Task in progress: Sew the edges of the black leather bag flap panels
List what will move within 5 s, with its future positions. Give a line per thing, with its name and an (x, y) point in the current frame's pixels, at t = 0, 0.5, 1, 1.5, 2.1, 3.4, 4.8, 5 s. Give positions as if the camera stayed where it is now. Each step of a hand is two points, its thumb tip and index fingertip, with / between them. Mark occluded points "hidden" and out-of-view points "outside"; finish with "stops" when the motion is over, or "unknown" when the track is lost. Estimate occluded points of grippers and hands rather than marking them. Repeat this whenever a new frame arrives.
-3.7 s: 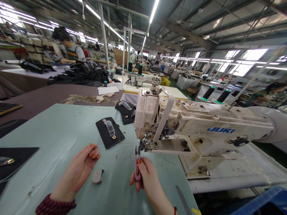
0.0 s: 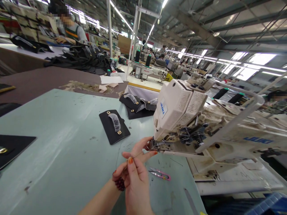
black leather flap panel with wrapped handle: (114, 126) (114, 126) (107, 148) (96, 186) (108, 207) (88, 210) outside outside
right hand: (130, 158)/(124, 154) (135, 165)/(127, 158) (142, 181)/(132, 171) outside/(133, 192) outside (129, 206)/(126, 199) (152, 210)/(147, 199) (155, 205)/(150, 207)

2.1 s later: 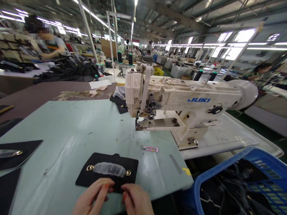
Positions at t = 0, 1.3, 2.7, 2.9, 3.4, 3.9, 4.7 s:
pink thread snips: (150, 149) (150, 149) hidden hidden (150, 148) (152, 147) (133, 153)
black leather flap panel with wrapped handle: (108, 171) (88, 177) (104, 187) (105, 187) (107, 182) (111, 179) (107, 183)
left hand: (112, 184)/(116, 179) (119, 174)/(119, 170) (114, 155)/(127, 152) (114, 156)/(127, 151) (112, 154)/(124, 151) (112, 154)/(122, 151) (116, 156)/(125, 155)
right hand: (123, 193)/(119, 189) (126, 171)/(123, 167) (125, 149)/(125, 148) (128, 148)/(127, 151) (147, 145)/(146, 144) (152, 149)/(149, 145) (131, 155)/(131, 152)

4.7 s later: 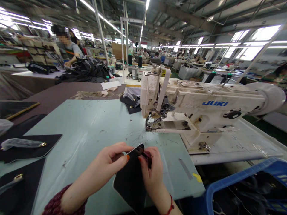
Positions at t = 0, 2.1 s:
pink thread snips: (143, 154) (164, 148)
black leather flap panel with wrapped handle: (131, 180) (146, 176)
left hand: (130, 155)/(137, 156) (125, 140)/(129, 138)
right hand: (143, 156)/(143, 152) (161, 165)/(154, 172)

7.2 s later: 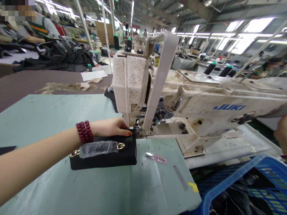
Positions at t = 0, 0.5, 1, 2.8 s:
black leather flap panel with wrapped handle: (104, 150) (104, 151) (103, 151) (114, 148)

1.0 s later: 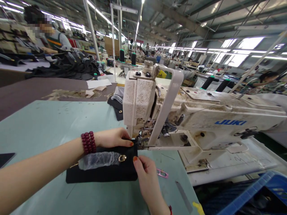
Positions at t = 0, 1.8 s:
black leather flap panel with wrapped handle: (103, 162) (114, 160)
right hand: (135, 157)/(138, 170) (136, 153)/(141, 165)

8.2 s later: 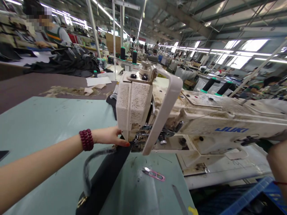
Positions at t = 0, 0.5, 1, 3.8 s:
black leather flap panel with wrapped handle: (103, 178) (117, 179) (121, 178) (89, 211)
left hand: (130, 143)/(137, 137) (132, 147)/(135, 149) (133, 141)/(135, 143) (93, 190)/(73, 171)

